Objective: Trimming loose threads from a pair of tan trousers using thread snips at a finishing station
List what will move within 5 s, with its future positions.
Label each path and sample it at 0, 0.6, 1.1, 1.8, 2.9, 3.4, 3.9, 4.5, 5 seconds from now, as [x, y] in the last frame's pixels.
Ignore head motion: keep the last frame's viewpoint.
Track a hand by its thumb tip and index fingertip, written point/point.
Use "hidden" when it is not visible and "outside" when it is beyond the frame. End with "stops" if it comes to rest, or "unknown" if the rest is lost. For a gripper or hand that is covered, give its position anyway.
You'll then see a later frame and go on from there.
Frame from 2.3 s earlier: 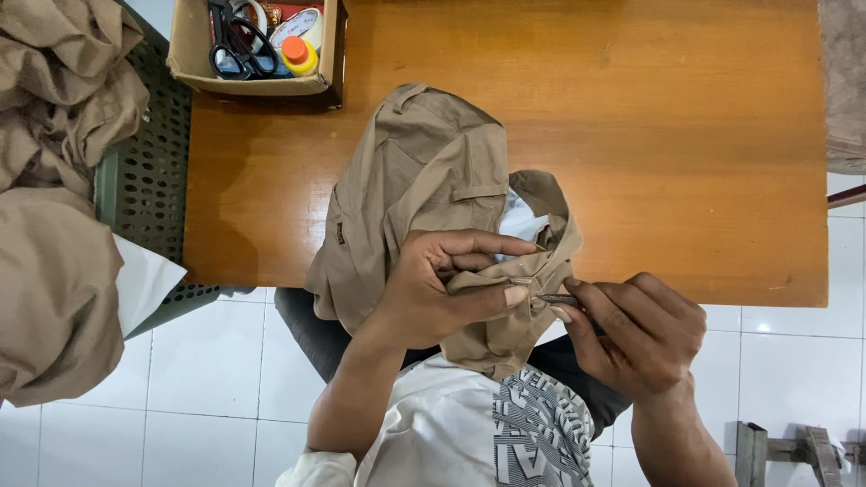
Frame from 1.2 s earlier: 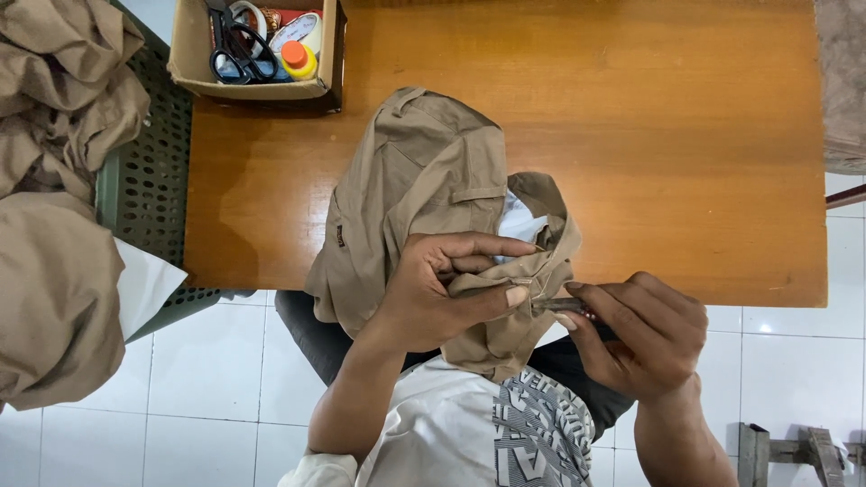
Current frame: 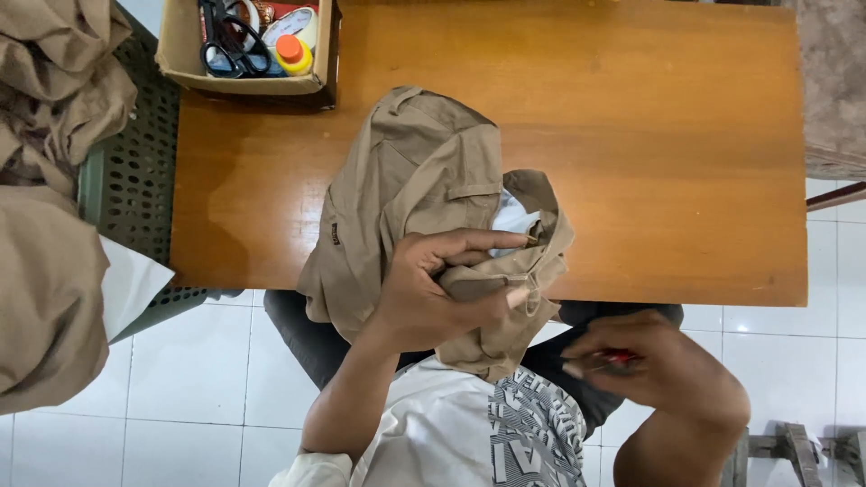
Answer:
tan trousers: [428, 203] [434, 201] [429, 202] [430, 203] [423, 220] [423, 262] [432, 246] [439, 223] [417, 250]
red-handled thread snips: [612, 358] [554, 319] [553, 321] [549, 318] [540, 176] [632, 221] [640, 218] [668, 153] [781, 128]
left hand: [525, 296]/[524, 245] [510, 310]/[509, 248] [505, 311]/[504, 257] [507, 314]/[501, 262] [465, 290]/[477, 260] [349, 208]/[350, 211] [306, 103]/[280, 93] [417, 305]/[409, 280] [178, 349]/[181, 304]
right hand: [572, 375]/[571, 365] [550, 322]/[559, 298] [552, 324]/[556, 301] [552, 323]/[553, 306] [510, 197]/[500, 198] [579, 229]/[606, 236] [562, 202]/[596, 192] [597, 138]/[619, 143] [688, 100]/[713, 105]

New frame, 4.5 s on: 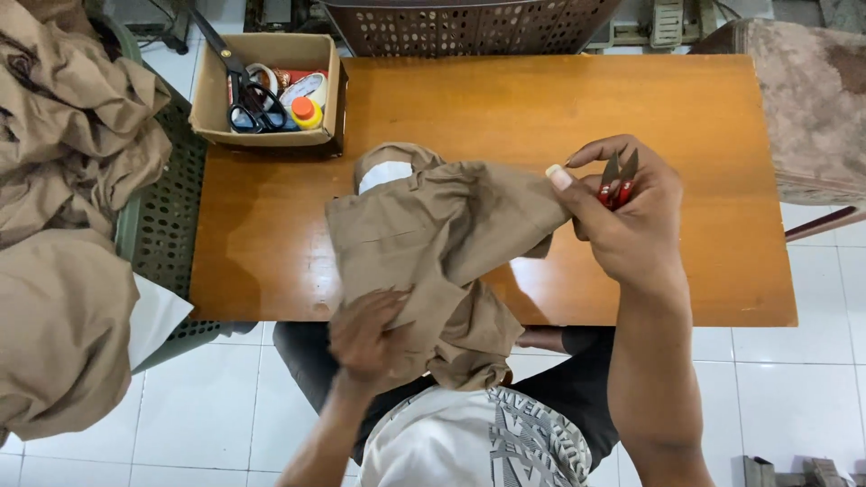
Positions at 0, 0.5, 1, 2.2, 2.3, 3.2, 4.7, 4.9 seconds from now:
tan trousers: [426, 250] [405, 273] [384, 243] [407, 265] [413, 266] [389, 229] [387, 240] [386, 239]
red-handled thread snips: [617, 183] [703, 158] [583, 143] [574, 264] [568, 272] hidden [497, 333] [498, 334]
left hand: [410, 326]/[403, 306] [193, 370]/[197, 332] [293, 213]/[273, 212] [451, 265]/[445, 244] [456, 273]/[445, 238] [449, 268]/[448, 271] [459, 294]/[452, 290] [455, 296]/[449, 295]
right hand: [556, 172]/[576, 176] [625, 139]/[647, 142] [523, 135]/[535, 139] [516, 245]/[532, 212] [517, 240]/[519, 231] [527, 263]/[552, 258] [508, 323]/[505, 359] [510, 326]/[512, 364]

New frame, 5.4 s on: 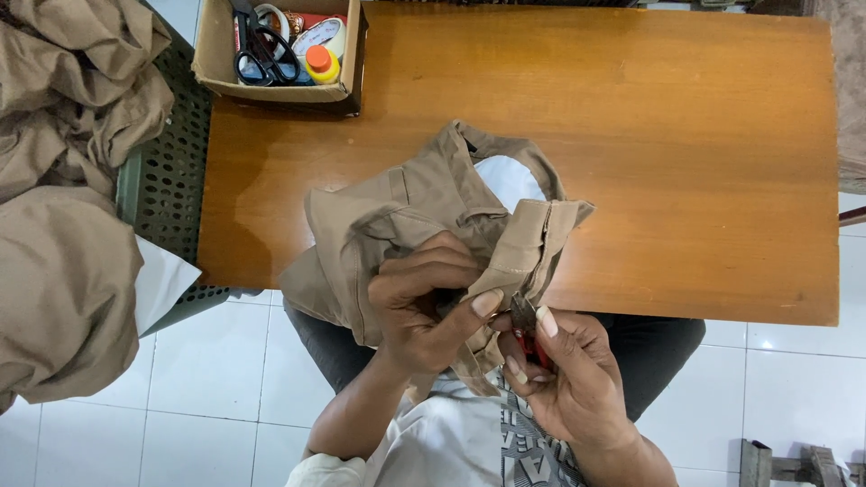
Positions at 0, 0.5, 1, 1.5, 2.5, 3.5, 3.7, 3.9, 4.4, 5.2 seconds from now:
tan trousers: [419, 221] [420, 220] [420, 220] [417, 221] [417, 221] [413, 220] [412, 221] [417, 223] [419, 221] [436, 250]
red-handled thread snips: [529, 329] [532, 329] [531, 329] [529, 329] [530, 328] [529, 343] [583, 308] [603, 280] [610, 284] [624, 215]
left hand: [496, 294]/[487, 287] [500, 294]/[494, 290] [502, 296]/[495, 288] [500, 295]/[496, 287] [501, 296]/[497, 288] [492, 290]/[486, 287] [490, 278]/[487, 271] [506, 281]/[499, 274] [503, 267]/[497, 268] [430, 267]/[436, 261]
right hand: [544, 322]/[508, 339] [548, 320]/[514, 334] [546, 320]/[514, 340] [539, 321]/[515, 340] [542, 323]/[517, 339] [544, 331]/[506, 347] [596, 316]/[550, 294] [559, 283]/[555, 275] [568, 296]/[574, 291] [600, 206]/[606, 175]

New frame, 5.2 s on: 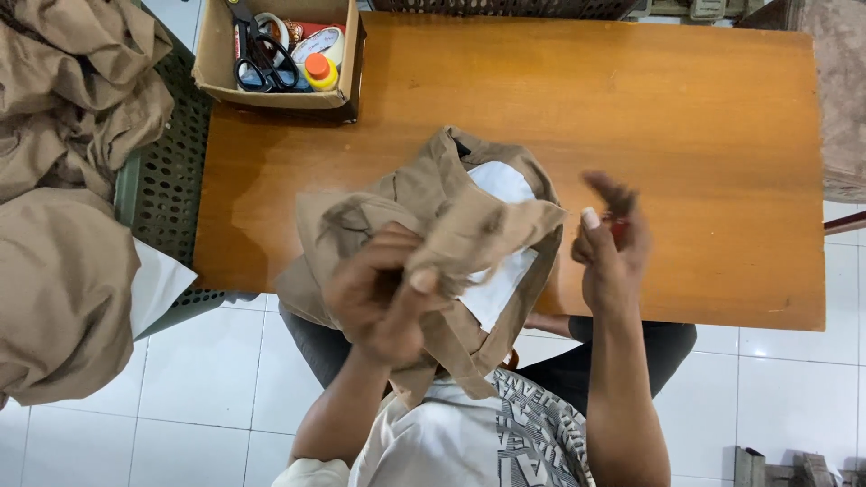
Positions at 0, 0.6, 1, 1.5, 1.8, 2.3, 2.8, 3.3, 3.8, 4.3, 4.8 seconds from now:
tan trousers: [433, 250] [421, 236] [409, 234] [411, 246] [386, 229] [399, 223] [462, 239] [469, 203] [470, 201] [466, 200] [495, 164]
red-handled thread snips: [616, 219] [597, 191] [552, 285] [656, 300] hidden hidden hidden [688, 139] [553, 306] [707, 113] [602, 169]
left hand: [427, 266]/[433, 261] [420, 200]/[379, 158] [378, 221]/[367, 216] [350, 207]/[344, 200] [307, 180]/[309, 198] [308, 168]/[308, 209] [298, 140]/[296, 170] [392, 262]/[329, 218] [378, 280]/[383, 300] [312, 149]/[316, 137] [417, 201]/[361, 158]
right hand: [592, 210]/[598, 180] [545, 179]/[551, 188] [525, 286]/[540, 275] [615, 270]/[624, 278] [645, 299]/[611, 296] [571, 319]/[570, 336] outside [656, 127]/[694, 108] [522, 296]/[527, 305] [661, 89]/[662, 124] [579, 177]/[593, 196]

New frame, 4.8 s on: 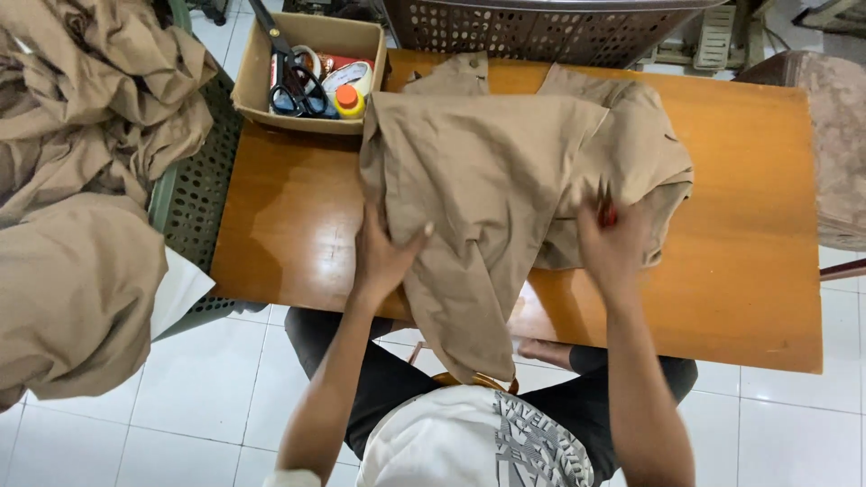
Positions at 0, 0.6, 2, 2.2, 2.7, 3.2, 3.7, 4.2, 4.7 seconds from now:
tan trousers: [507, 196] [509, 193] [558, 222] [578, 225] [619, 216] [560, 172] [536, 230] [545, 237] [546, 242]
red-handled thread snips: [608, 207] hidden hidden [825, 311] [829, 269] [832, 237] [835, 213] [836, 248] [844, 239]
left hand: [432, 227]/[381, 183] [403, 276]/[396, 281] [387, 259]/[390, 268] [410, 218]/[400, 205] [473, 178]/[473, 175] [359, 147]/[368, 145] [351, 212]/[319, 194] [374, 235]/[368, 223] [399, 221]/[393, 226]
right hand: [585, 213]/[599, 231] [481, 314]/[492, 304] [743, 293]/[747, 308] [812, 273]/[820, 267] outside outside [811, 189]/[812, 203] [813, 225]/[823, 230] [822, 221]/[826, 235]

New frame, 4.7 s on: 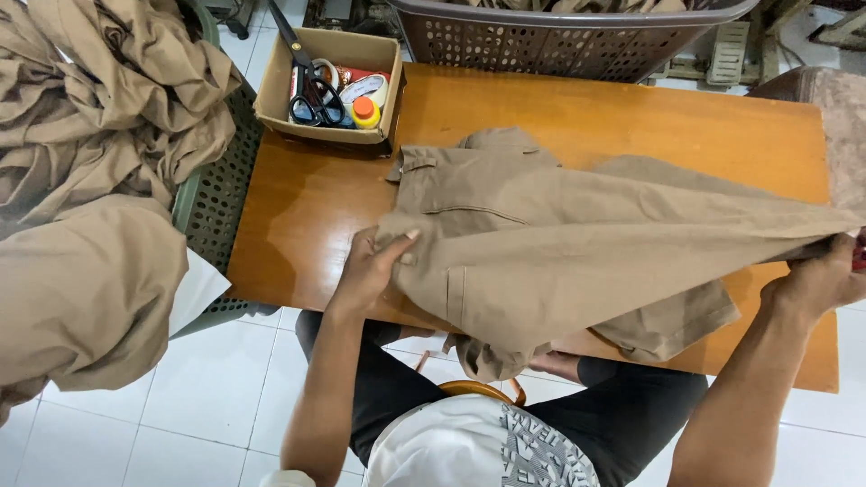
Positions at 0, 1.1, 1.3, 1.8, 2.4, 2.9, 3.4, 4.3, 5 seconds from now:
tan trousers: [555, 250] [529, 276] [525, 276] [523, 281] [499, 277] [492, 268] [496, 266] [466, 257] [464, 254]
red-handled thread snips: [859, 253] [855, 275] hidden hidden hidden [794, 300] [769, 303] [701, 307] [727, 334]
left hand: [410, 226]/[404, 231] [324, 292]/[304, 273] [330, 296]/[291, 292] [337, 304]/[289, 319] [309, 253]/[280, 285] [389, 247]/[377, 238] [421, 246]/[412, 231] [357, 227]/[349, 226] [278, 217]/[270, 214]
right hand: [836, 234]/[840, 248] outside/[847, 255] [840, 264]/[850, 272] [833, 263]/[845, 271] [770, 266]/[768, 296] [755, 276]/[758, 284] [734, 286]/[749, 295] [646, 303]/[669, 268] [692, 293]/[702, 300]

